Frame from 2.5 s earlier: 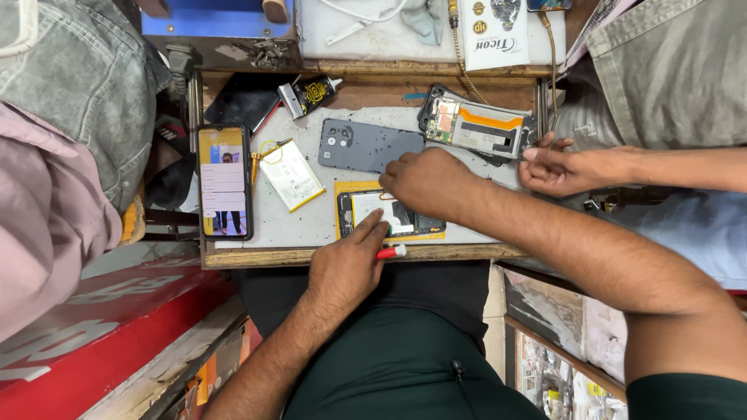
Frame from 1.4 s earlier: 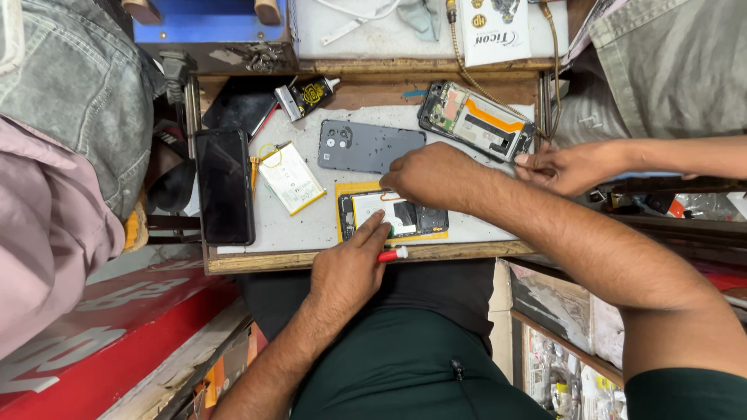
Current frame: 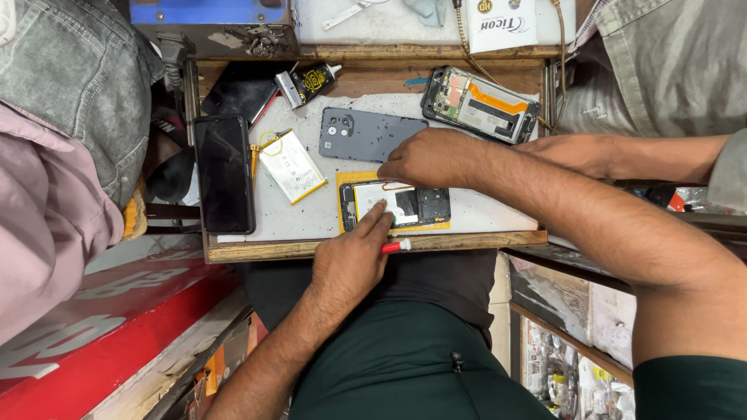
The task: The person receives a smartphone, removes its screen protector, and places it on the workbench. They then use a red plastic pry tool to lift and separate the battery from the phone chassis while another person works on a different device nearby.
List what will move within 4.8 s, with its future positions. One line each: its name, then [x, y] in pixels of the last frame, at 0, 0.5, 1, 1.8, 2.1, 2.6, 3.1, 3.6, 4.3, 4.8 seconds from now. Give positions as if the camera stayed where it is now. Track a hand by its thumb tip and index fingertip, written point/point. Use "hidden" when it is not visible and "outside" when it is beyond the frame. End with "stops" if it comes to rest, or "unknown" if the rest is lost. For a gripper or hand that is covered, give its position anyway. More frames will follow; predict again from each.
right hand: [403, 180]/[388, 175] [399, 178]/[390, 174] [400, 182]/[400, 176] [410, 179]/[417, 173] [401, 184]/[393, 175] [391, 192]/[390, 179] [394, 173]/[396, 161] [396, 183]/[394, 176] [390, 191]/[388, 179] [397, 169]/[404, 162]

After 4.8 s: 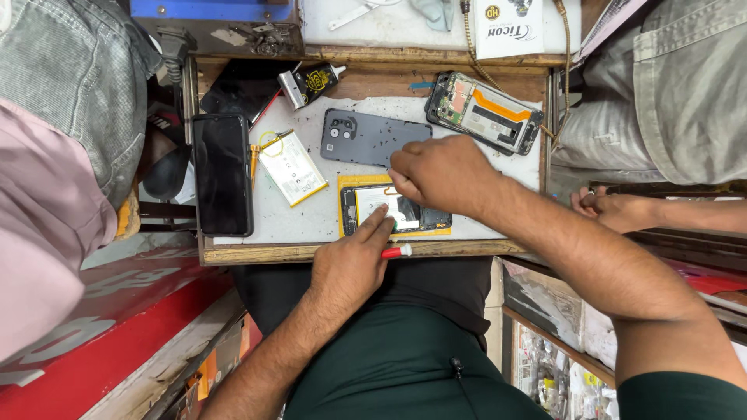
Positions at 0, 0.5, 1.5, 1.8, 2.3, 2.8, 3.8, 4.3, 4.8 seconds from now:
red-handled screwdriver: [393, 252] [395, 252] [360, 203] [391, 171] [392, 175] [397, 184] [393, 185] stops
left hand: [381, 256]/[388, 220] [383, 256]/[391, 221] [370, 208]/[372, 187] [386, 185]/[379, 175] [379, 191]/[379, 179] [383, 194]/[377, 183] [377, 196]/[378, 184] stops
right hand: [398, 176]/[406, 169] [397, 193]/[395, 183] [399, 219]/[399, 209] [372, 262]/[362, 230] [383, 248]/[366, 226] [381, 251]/[366, 225] stops

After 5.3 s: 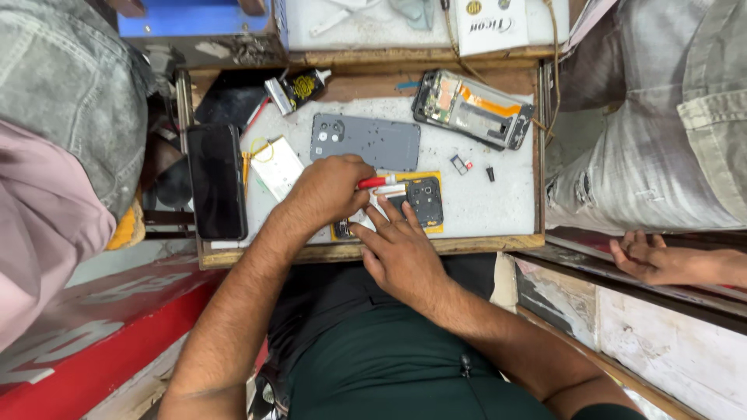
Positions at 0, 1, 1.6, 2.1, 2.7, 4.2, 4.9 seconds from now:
red-handled screwdriver: [373, 182] [351, 197] [352, 178] [388, 187] [373, 190] [341, 215] [337, 217]
left hand: [365, 193]/[370, 179] [344, 192]/[351, 182] [341, 185]/[345, 168] [362, 196]/[362, 180] [364, 202]/[361, 185] [359, 240]/[331, 176] [356, 238]/[328, 176]
right hand: [366, 253]/[355, 226] [365, 252]/[355, 224] [363, 254]/[352, 223] [365, 253]/[358, 222] [368, 252]/[361, 221] [368, 186]/[362, 176] [370, 183]/[365, 172]

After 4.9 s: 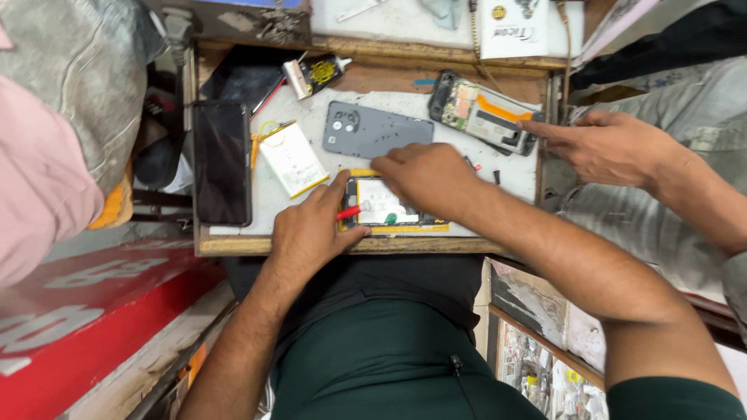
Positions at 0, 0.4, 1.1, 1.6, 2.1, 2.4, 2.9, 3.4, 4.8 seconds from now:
red-handled screwdriver: [349, 212] [346, 212] [345, 209] [346, 210] [349, 207] [349, 207] [348, 209] [347, 210] [363, 189]
left hand: [366, 235]/[342, 170] [364, 235]/[340, 169] [366, 233]/[341, 169] [366, 235]/[341, 170] [366, 233]/[342, 168] [366, 234]/[342, 168] [366, 235]/[342, 169] [365, 234]/[343, 171] [372, 200]/[362, 177]
right hand: [387, 181]/[383, 170] [381, 181]/[371, 175] [374, 180]/[367, 175] [369, 182]/[368, 177] [364, 175]/[357, 172] [380, 181]/[363, 171] [378, 179]/[362, 170] [379, 186]/[363, 173] [421, 177]/[416, 167]

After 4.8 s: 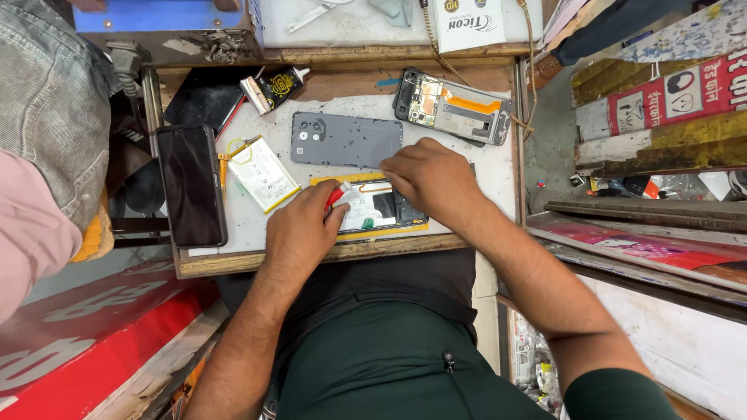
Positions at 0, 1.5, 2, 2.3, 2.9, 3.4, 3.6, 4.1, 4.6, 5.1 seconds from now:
red-handled screwdriver: [335, 196] [335, 196] [294, 207] [340, 217] [288, 204] [275, 157] [304, 133] [315, 143] [356, 152] [358, 154]
left hand: [345, 207]/[333, 184] [344, 207]/[331, 183] [309, 207]/[302, 191] [347, 223]/[339, 204] [293, 212]/[290, 192] [298, 161]/[248, 124] [322, 138]/[294, 105] [340, 149]/[306, 113] [380, 160]/[350, 125] [380, 162]/[354, 129]
right hand: [390, 179]/[385, 169] [423, 171]/[427, 168] [434, 202]/[432, 173] [431, 207]/[420, 169] [426, 225]/[420, 165] [432, 223]/[421, 167] [431, 223]/[421, 167] [431, 223]/[423, 168] [426, 223]/[420, 173] [420, 217]/[418, 182]

